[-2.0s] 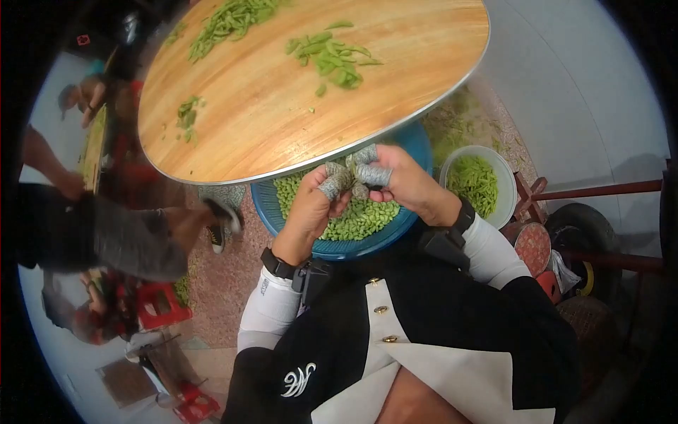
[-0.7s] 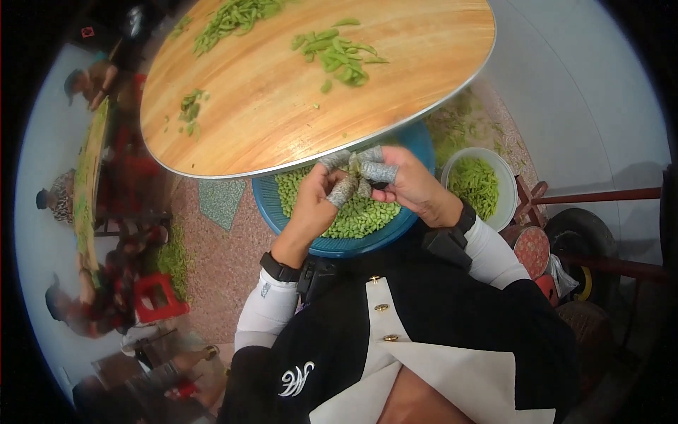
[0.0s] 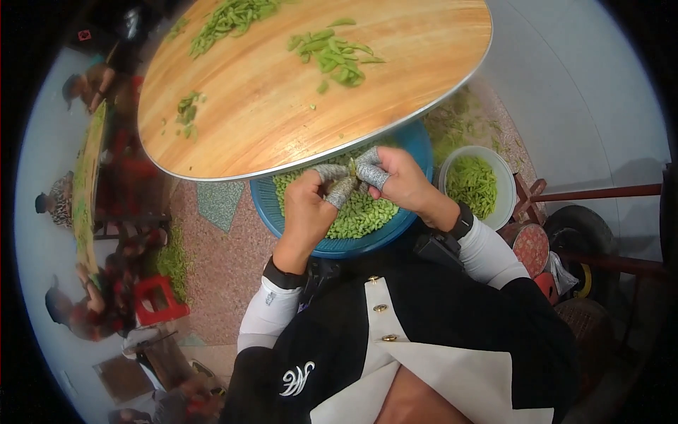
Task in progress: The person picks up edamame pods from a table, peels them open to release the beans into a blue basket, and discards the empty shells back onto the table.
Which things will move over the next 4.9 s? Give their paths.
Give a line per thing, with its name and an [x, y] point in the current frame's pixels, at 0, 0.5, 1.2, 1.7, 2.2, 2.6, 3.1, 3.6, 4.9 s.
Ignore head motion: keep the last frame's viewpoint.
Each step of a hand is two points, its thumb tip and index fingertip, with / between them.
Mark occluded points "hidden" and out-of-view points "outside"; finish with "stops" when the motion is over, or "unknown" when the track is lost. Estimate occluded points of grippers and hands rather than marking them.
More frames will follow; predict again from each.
blemished edamame pod: [353, 170] [348, 170] [353, 162] [207, 140] hidden hidden hidden hidden hidden
left hand: [344, 181]/[339, 174] [342, 174]/[344, 174] [346, 182]/[339, 159] [216, 151]/[218, 141] [350, 211]/[355, 206] [358, 190]/[354, 184] [348, 199]/[348, 190] [191, 130]/[180, 126] [238, 170]/[235, 156]
right hand: [358, 170]/[359, 175] [357, 175]/[357, 175] [364, 155]/[361, 159] [397, 70]/[395, 63] [388, 73]/[388, 62] [390, 67]/[392, 62] [387, 73]/[389, 63] [387, 68]/[389, 62] [394, 67]/[394, 64]

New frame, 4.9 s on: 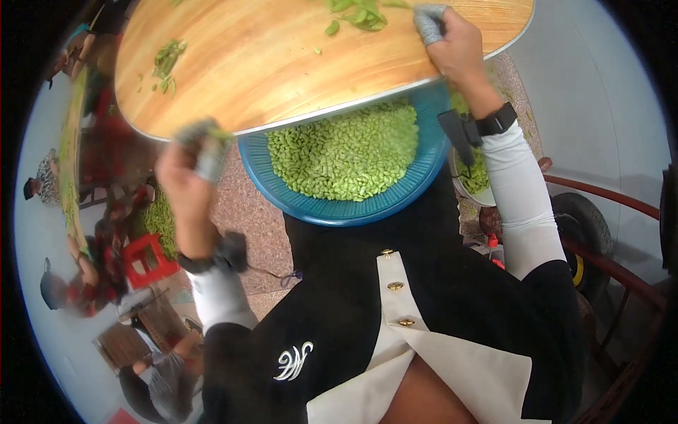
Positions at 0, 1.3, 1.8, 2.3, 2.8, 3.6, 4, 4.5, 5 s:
short green edamame pod: [333, 28] [333, 28] [333, 28] [320, 1] outside outside outside outside outside
left hand: [214, 136]/[209, 119] [173, 66]/[166, 61] [319, 147]/[315, 136] [326, 31]/[322, 22] outside outside outside outside [310, 0]/outside
right hand: [422, 16]/[423, 12] [417, 21]/[417, 11] [417, 24]/[419, 15] [420, 22]/[421, 13] outside outside outside outside outside

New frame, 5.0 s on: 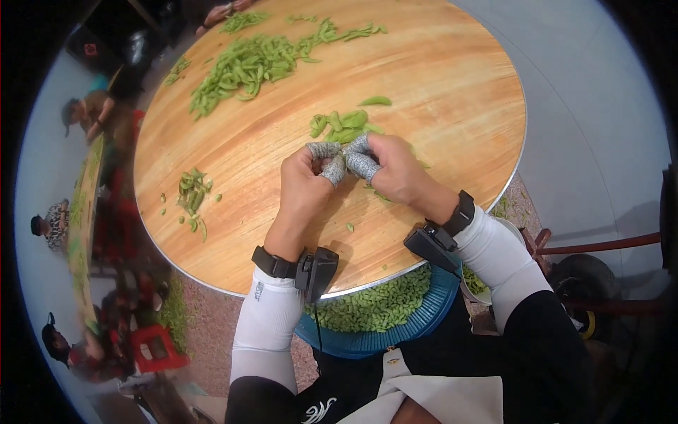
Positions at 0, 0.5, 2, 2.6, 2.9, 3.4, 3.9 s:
curved green edamame pod: [375, 101] [375, 101] hidden [397, 105] [383, 96] [342, 139] hidden
left hand: [342, 162]/[342, 154] [336, 154]/[339, 152] [321, 148]/[326, 143] [321, 151]/[328, 145] [316, 144]/[326, 143] [338, 154]/[337, 145] [345, 159]/[337, 147]
right hand: [355, 161]/[355, 160] [358, 161]/[354, 159] [403, 102]/[401, 101] [413, 103]/[403, 93] [393, 104]/[387, 99] [351, 149]/[338, 133] [370, 135]/[364, 134]

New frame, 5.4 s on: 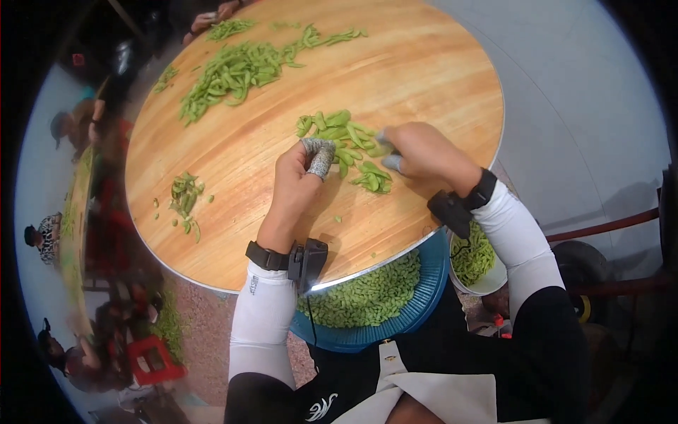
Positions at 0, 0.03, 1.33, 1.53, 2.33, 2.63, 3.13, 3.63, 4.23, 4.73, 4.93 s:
plump green edamame pod: hidden hidden [318, 136] [320, 131] [323, 135] [324, 137] [328, 138] [327, 138] [331, 139] [328, 144] [326, 145]
left hand: [333, 153]/[336, 147] [332, 153]/[335, 147] [305, 138]/[317, 151] [310, 138]/[320, 150] [307, 136]/[321, 147] [307, 140]/[319, 152] [320, 147]/[326, 157] [318, 144]/[330, 155] [335, 150]/[335, 154] [308, 138]/[333, 158] [313, 142]/[336, 157]
right hand: [392, 160]/[394, 148] [389, 158]/[392, 147] [335, 132]/[326, 127] [332, 142]/[326, 134] [326, 161]/[326, 155] [339, 137]/[335, 143] [341, 138]/[336, 144] [342, 140]/[333, 144] [342, 139]/[337, 141] [339, 148]/[336, 150] [340, 148]/[337, 150]

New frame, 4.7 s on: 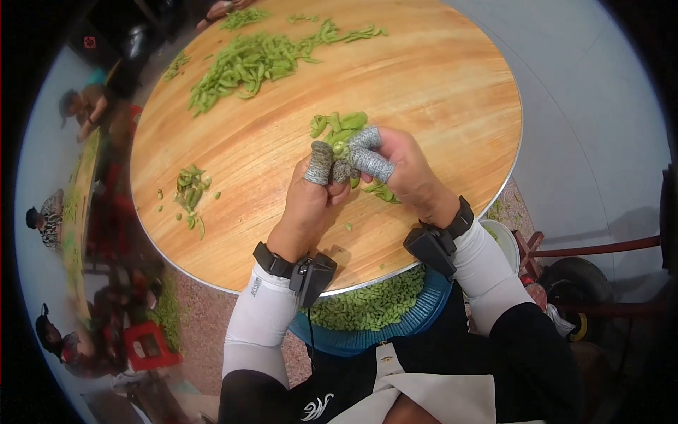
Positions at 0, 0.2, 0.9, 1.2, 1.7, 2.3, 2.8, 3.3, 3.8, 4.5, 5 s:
plump green edamame pod: [340, 149] [338, 150] [329, 158] hidden hidden hidden hidden hidden hidden hidden hidden
slender green edamame pod: hidden hidden hidden hidden [353, 178] [353, 178] [353, 178] [338, 172] [320, 191] [380, 252] [383, 266]
left hand: [320, 143]/[345, 165] [325, 146]/[348, 164] [322, 146]/[334, 166] [338, 150]/[343, 160] [328, 172]/[335, 163] [438, 246]/[440, 233] [355, 189]/[356, 172] [333, 169]/[336, 157] [312, 205]/[309, 192] [370, 272]/[371, 256] [374, 285]/[373, 271]
right hand: [352, 155]/[349, 156] [353, 155]/[350, 157] [349, 166]/[348, 161] [350, 163]/[350, 165] [366, 149]/[362, 147] [518, 244]/[517, 244] [492, 253]/[493, 254] [463, 235]/[461, 222] [413, 241]/[408, 231] [401, 262]/[396, 265] [400, 272]/[397, 276]

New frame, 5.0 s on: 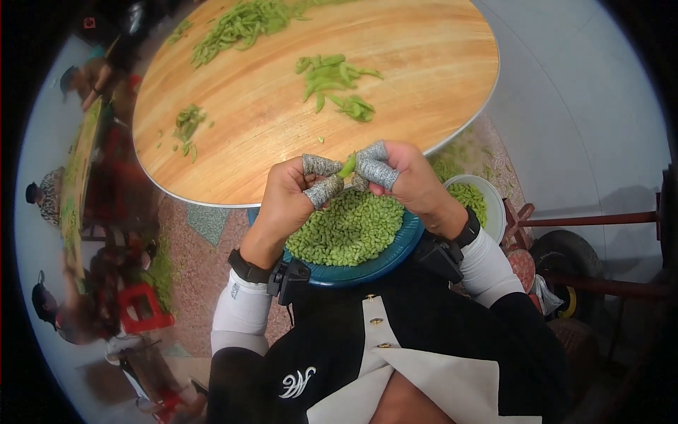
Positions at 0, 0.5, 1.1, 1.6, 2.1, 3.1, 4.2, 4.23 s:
slender green edamame pod: [347, 166] [349, 167] [349, 172] [341, 178] [342, 183] hidden hidden hidden
green edamame pod: [320, 102] [320, 102] [320, 102] [320, 102] [320, 102] [320, 102] [347, 165] [347, 166]
left hand: [337, 181]/[338, 169] [336, 190]/[336, 174] [348, 189]/[346, 182] [324, 170]/[334, 190] [334, 189]/[337, 192] [342, 213]/[343, 202] [344, 179]/[340, 173] [344, 181]/[341, 174]
right hand: [360, 166]/[358, 172] [364, 163]/[355, 164] [361, 171]/[351, 171] [350, 181]/[344, 174] [351, 193]/[348, 190] [454, 184]/[456, 178] [358, 175]/[354, 176] [358, 175]/[354, 177]

